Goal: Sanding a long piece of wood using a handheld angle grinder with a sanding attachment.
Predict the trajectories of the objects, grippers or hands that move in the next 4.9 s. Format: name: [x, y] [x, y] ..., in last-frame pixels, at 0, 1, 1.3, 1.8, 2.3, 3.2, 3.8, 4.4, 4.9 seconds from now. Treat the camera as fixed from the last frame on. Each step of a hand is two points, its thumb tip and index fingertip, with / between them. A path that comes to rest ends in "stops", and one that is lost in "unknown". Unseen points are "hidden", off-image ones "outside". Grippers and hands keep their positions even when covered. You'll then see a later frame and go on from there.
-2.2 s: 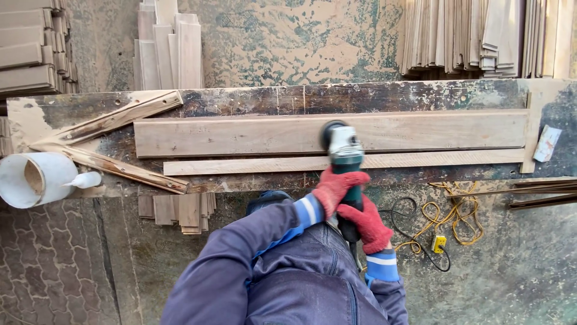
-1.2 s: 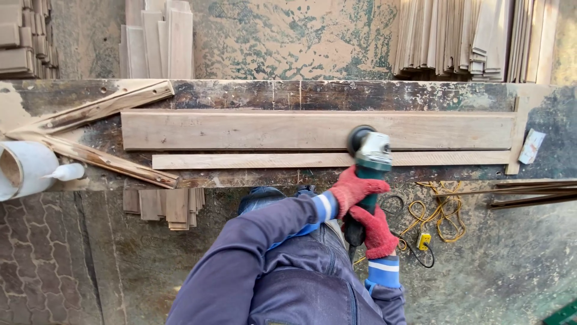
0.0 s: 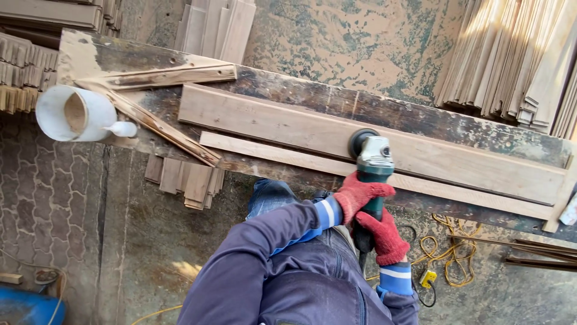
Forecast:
teal and silver angle grinder: [373, 174] [325, 162] [332, 166] [296, 165] [392, 173] [245, 145] [330, 166] [237, 135] [267, 139]
left hand: [391, 190]/[378, 174] [341, 178]/[333, 163] [345, 181]/[338, 167] [317, 178]/[313, 167] [402, 190]/[391, 175] [269, 147]/[264, 146] [332, 183]/[334, 171] [259, 133]/[256, 135] [284, 147]/[281, 142]
right hand: [350, 217]/[359, 210] [305, 202]/[317, 196] [310, 206]/[321, 200] [290, 207]/[303, 196] [361, 205]/[366, 203] [236, 184]/[256, 177] [318, 207]/[320, 202] [224, 170]/[245, 164] [248, 178]/[265, 175]

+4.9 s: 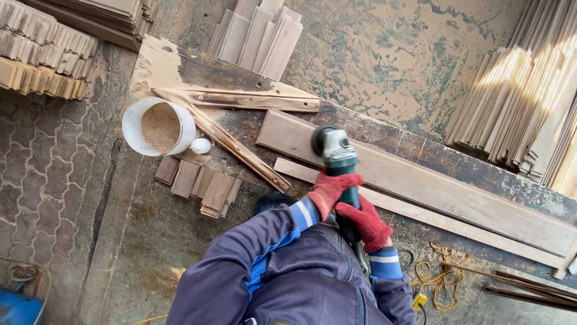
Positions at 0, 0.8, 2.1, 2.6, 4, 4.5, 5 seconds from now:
teal and silver angle grinder: [342, 168] [362, 180] [331, 167] [349, 176] [381, 196] [365, 189] [468, 217]
left hand: [358, 178]/[348, 170] [379, 192]/[366, 182] [348, 173]/[336, 166] [366, 184]/[354, 176] [397, 211]/[382, 197] [386, 199]/[370, 190] [491, 237]/[469, 218]
right hand: [328, 207]/[337, 203] [349, 217]/[357, 216] [321, 211]/[334, 203] [343, 221]/[352, 209] [369, 240]/[376, 233] [362, 235]/[369, 223] [447, 251]/[448, 246]

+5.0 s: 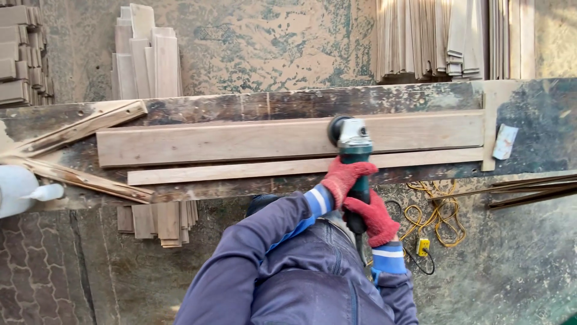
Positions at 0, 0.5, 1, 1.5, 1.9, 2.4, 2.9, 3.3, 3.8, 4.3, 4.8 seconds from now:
teal and silver angle grinder: [354, 159] [396, 159] [376, 156] [349, 159] [392, 152] [316, 160] [390, 148] [352, 156] [392, 154] [361, 162] [355, 163]
left hand: [378, 170]/[363, 159] [421, 172]/[401, 160] [401, 166]/[384, 159] [378, 165]/[363, 161] [412, 163]/[396, 153] [342, 159]/[329, 158] [412, 160]/[398, 151] [376, 164]/[365, 158] [411, 168]/[396, 156] [381, 172]/[368, 163] [376, 176]/[365, 164]
right hand: [341, 203]/[350, 196] [379, 202]/[386, 192] [368, 196]/[375, 189] [350, 200]/[359, 191] [374, 190]/[380, 188] [328, 198]/[336, 183] [376, 188]/[385, 188] [350, 198]/[358, 190] [374, 195]/[379, 188] [353, 205]/[360, 195] [342, 207]/[351, 195]

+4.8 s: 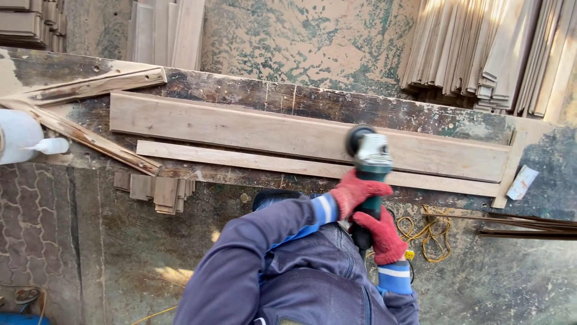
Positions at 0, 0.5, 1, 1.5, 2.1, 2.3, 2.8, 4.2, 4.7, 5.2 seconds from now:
teal and silver angle grinder: [371, 173] [336, 172] [370, 166] [363, 166] [254, 142] [275, 142] [389, 169] [333, 150] [501, 180] [473, 181]
left hand: [392, 193]/[381, 177] [357, 187]/[348, 175] [389, 182]/[381, 168] [383, 182]/[373, 166] [273, 141]/[273, 143] [295, 144]/[290, 143] [406, 185]/[399, 173] [355, 157]/[342, 152] [529, 202]/[503, 183] [500, 199]/[477, 182]
right hand: [348, 217]/[359, 205] [325, 220]/[336, 204] [348, 209]/[357, 201] [342, 208]/[351, 203] [259, 185]/[276, 174] [273, 184]/[289, 176] [376, 213]/[374, 210] [328, 195]/[338, 180] [470, 214]/[473, 207] [455, 214]/[454, 208]

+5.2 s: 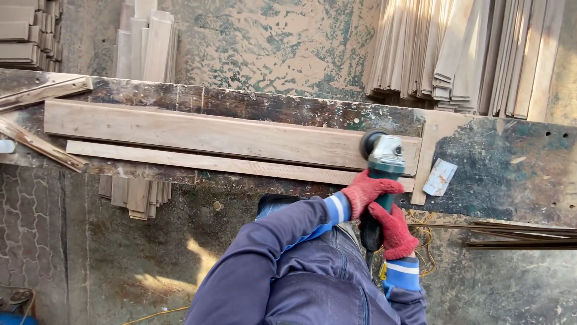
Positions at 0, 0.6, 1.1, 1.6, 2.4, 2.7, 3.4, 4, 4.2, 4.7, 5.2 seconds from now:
teal and silver angle grinder: [384, 173] [332, 161] [325, 162] [362, 163] [340, 157] [397, 164] [306, 157] [318, 159] [302, 160] [328, 164] [378, 172]
left hand: [403, 189]/[391, 175] [353, 171]/[344, 164] [344, 171]/[337, 162] [380, 176]/[371, 165] [360, 169]/[350, 159] [412, 179]/[396, 167] [324, 163]/[315, 158] [332, 164]/[324, 157] [320, 164]/[312, 159] [344, 173]/[335, 163] [394, 189]/[383, 173]
right hand: [367, 206]/[373, 202] [321, 193]/[332, 193] [314, 193]/[324, 189] [339, 193]/[347, 191] [325, 189]/[334, 188] [376, 193]/[381, 192] [299, 191]/[309, 184] [306, 192]/[316, 188] [297, 193]/[307, 187] [317, 198]/[327, 194] [356, 203]/[362, 198]

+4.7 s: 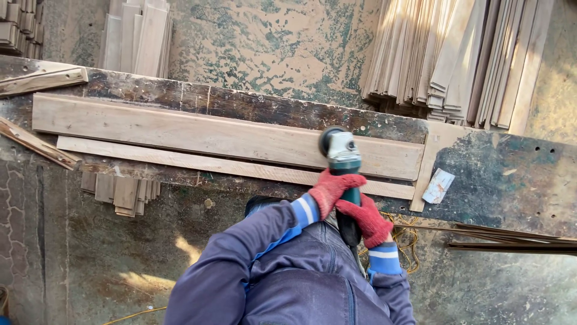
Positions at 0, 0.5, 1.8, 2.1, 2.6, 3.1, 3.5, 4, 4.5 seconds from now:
teal and silver angle grinder: [345, 170] [396, 179] [350, 180] [397, 182] [381, 176] [397, 179] [412, 184] [401, 188] [375, 178]
left hand: [361, 179]/[350, 168] [413, 197]/[399, 180] [374, 194]/[362, 183] [411, 201]/[402, 184] [400, 192]/[388, 177] [414, 195]/[400, 180] [433, 205]/[417, 188] [429, 207]/[411, 192] [361, 179]/[354, 169]
right hand: [334, 204]/[343, 199] [374, 209]/[378, 205] [343, 215]/[349, 208] [372, 211]/[376, 209] [363, 206]/[368, 202] [376, 208]/[379, 205] [386, 211]/[388, 209] [379, 209]/[382, 205] [354, 205]/[365, 193]

